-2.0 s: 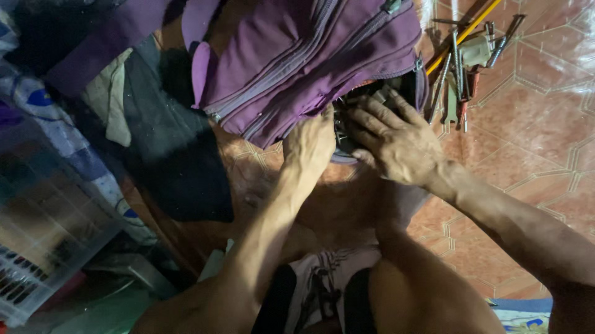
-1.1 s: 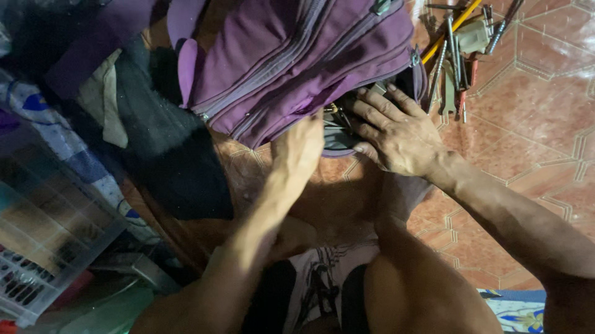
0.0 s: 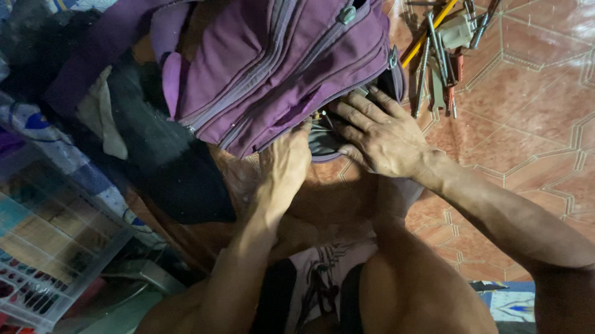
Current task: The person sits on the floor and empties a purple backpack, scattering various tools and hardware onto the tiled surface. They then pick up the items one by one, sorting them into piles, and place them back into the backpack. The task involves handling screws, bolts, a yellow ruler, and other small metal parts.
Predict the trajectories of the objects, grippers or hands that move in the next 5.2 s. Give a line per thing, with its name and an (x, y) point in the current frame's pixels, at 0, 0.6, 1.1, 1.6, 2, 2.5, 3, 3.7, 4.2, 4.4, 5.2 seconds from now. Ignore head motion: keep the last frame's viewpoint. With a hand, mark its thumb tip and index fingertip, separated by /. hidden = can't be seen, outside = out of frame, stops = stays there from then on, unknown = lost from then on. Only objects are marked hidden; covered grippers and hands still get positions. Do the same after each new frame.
purple zippered bag: (284, 67) (286, 66) (283, 65) (283, 62) (284, 62) (291, 61) (292, 65) (266, 62) (270, 51) (271, 41) (275, 38)
left hand: (292, 132)/(300, 123) (295, 102)/(296, 107) (295, 101)/(301, 104) (311, 118)/(306, 104) (318, 118)/(301, 82) (328, 133)/(325, 118) (306, 118)/(304, 112) (300, 107)/(290, 91) (305, 123)/(302, 96) (309, 119)/(311, 91) (318, 119)/(321, 89)
right hand: (341, 150)/(335, 125) (342, 149)/(331, 121) (342, 150)/(335, 124) (342, 147)/(332, 120) (342, 150)/(336, 123) (341, 132)/(339, 123) (349, 143)/(339, 126) (338, 110)/(338, 93) (311, 107)/(313, 78) (299, 128)/(292, 78) (306, 132)/(316, 110)

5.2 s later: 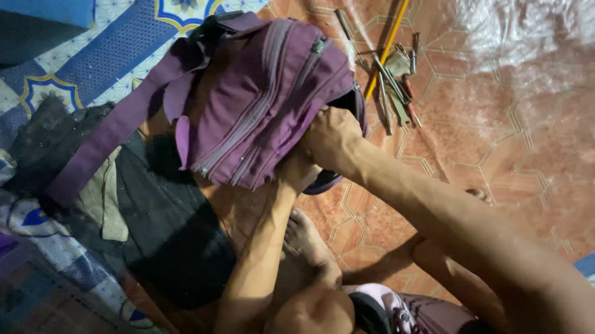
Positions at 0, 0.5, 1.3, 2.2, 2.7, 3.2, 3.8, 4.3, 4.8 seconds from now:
purple zippered bag: (270, 104) (254, 100) (268, 89) (268, 89) (268, 89) (268, 89) (268, 89) (265, 83) (261, 98)
handful of mixed nails, wall plugs and hardware: hidden (302, 140) (442, 92) (441, 105) (428, 108) (441, 110) (439, 113) (430, 121) (430, 121)
narrow clear plastic case: hidden hidden hidden hidden hidden (434, 155) (452, 152) (441, 158) (441, 158)
left hand: (315, 153)/(311, 132) (313, 156)/(301, 126) (416, 107)/(426, 72) (414, 142)/(426, 116) (386, 152)/(391, 117) (376, 174)/(381, 158) (382, 165)/(387, 137) (326, 120)/(332, 95) (300, 111)/(306, 89)
right hand: (313, 152)/(315, 135) (317, 147)/(313, 117) (430, 112)/(451, 79) (409, 165)/(414, 141) (413, 150)/(414, 118) (412, 154)/(436, 126) (400, 168)/(408, 153) (339, 185)/(335, 153) (358, 182)/(344, 157)

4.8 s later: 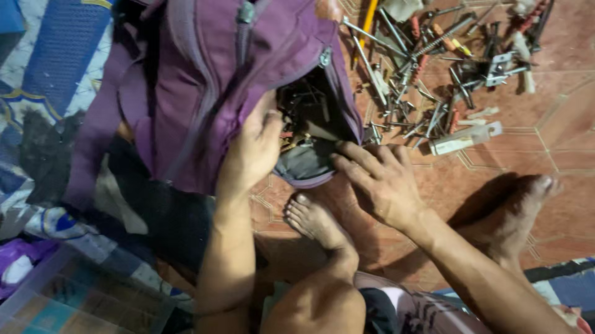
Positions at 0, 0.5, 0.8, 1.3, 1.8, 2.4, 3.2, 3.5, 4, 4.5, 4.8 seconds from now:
purple zippered bag: (237, 93) (259, 97) (259, 102) (255, 99) (258, 97) (252, 100) (253, 95) (256, 95) (252, 94) stops
left hand: (275, 112)/(280, 81) (325, 110)/(311, 83) (324, 140)/(319, 122) (327, 96)/(321, 63) (320, 135)/(318, 126) (317, 119)/(309, 96) (300, 143)/(288, 116) (295, 154)/(291, 106) (292, 157)/(284, 106) (283, 119)/(286, 107) (293, 110)/(293, 104)
right hand: (358, 181)/(337, 156) (360, 171)/(350, 153) (364, 166)/(355, 160) (362, 168)/(351, 160) (364, 165)/(352, 157) (359, 167)/(347, 159) (365, 171)/(350, 158) (368, 167)/(351, 158) (369, 171)/(350, 155) (374, 169)/(349, 157) (374, 173)/(351, 159)

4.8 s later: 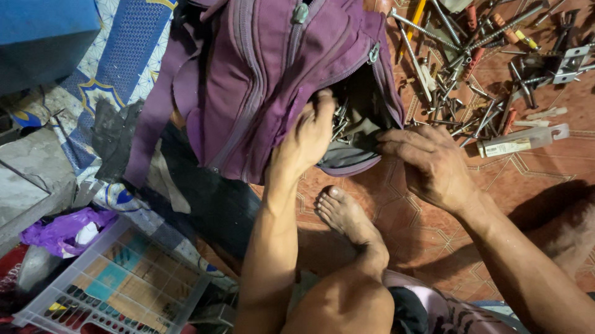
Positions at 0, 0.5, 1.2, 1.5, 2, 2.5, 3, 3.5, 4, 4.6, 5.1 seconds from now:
purple zippered bag: (284, 85) (287, 83) (284, 80) (293, 81) (293, 82) (291, 74) (299, 76) (274, 71) stops
handful of small silver screws: (338, 122) (343, 110) (342, 117) (339, 112) (338, 117) (299, 135) (315, 126) (341, 145) (371, 135) (377, 139) (373, 144)
left hand: (327, 99)/(327, 93) (349, 124)/(326, 95) (359, 128)/(328, 107) (354, 130)/(333, 112) (349, 117)/(334, 106) (294, 99)/(307, 112) (309, 93)/(323, 108) (332, 114)/(351, 124) (342, 116)/(375, 99) (335, 122)/(378, 102) (337, 115)/(367, 121)
right hand: (408, 167)/(384, 151) (407, 166)/(386, 150) (401, 168)/(387, 155) (399, 167)/(387, 154) (398, 167)/(388, 156) (405, 174)/(389, 160) (413, 163)/(397, 150) (436, 114)/(381, 96) (434, 105)/(388, 80) (418, 151)/(399, 79) (428, 128)/(396, 87)

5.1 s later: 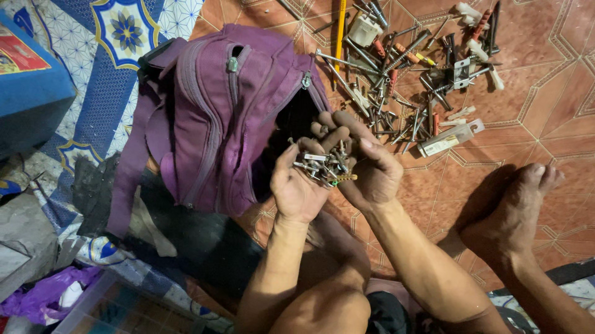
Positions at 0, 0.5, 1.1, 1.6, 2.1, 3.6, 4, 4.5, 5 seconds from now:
handful of small silver screws: (325, 165) (331, 164) (340, 165) (378, 164) (401, 139) (402, 133) (401, 136) (397, 127) (401, 104)
left hand: (290, 145)/(316, 146) (300, 146)/(325, 148) (312, 148)/(332, 154) (361, 141)/(396, 134) (374, 123)/(411, 105) (380, 122)/(403, 101) (387, 140)/(402, 100) (371, 116)/(391, 90) (371, 117)/(379, 82)
right hand: (368, 144)/(336, 112) (363, 146)/(347, 114) (370, 140)/(356, 121) (432, 129)/(413, 120) (453, 114)/(433, 99) (481, 127)/(463, 115) (507, 126)/(487, 115) (501, 124)/(495, 113) (512, 103)/(518, 105)

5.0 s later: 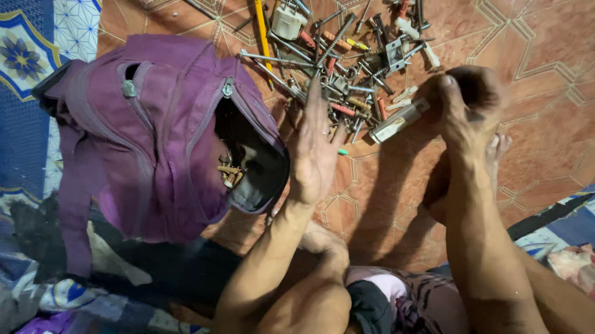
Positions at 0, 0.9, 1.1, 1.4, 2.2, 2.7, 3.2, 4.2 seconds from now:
small dark screw: hidden (491, 69) (491, 69) (487, 65) (462, 64) (472, 44) (461, 38) (433, 22)
left hand: (303, 124)/(309, 81) (342, 204)/(343, 171) (336, 203)/(337, 170) (324, 203)/(322, 172) (317, 200)/(314, 169) (315, 214)/(313, 180) (239, 208)/(231, 192) (254, 187)/(237, 160)
right hand: (447, 75)/(453, 76) (431, 72)/(447, 63) (419, 82)/(433, 78) (482, 79)/(500, 71) (469, 67)/(461, 66) (466, 48)/(478, 42) (451, 34)/(465, 12) (279, 183)/(276, 174)

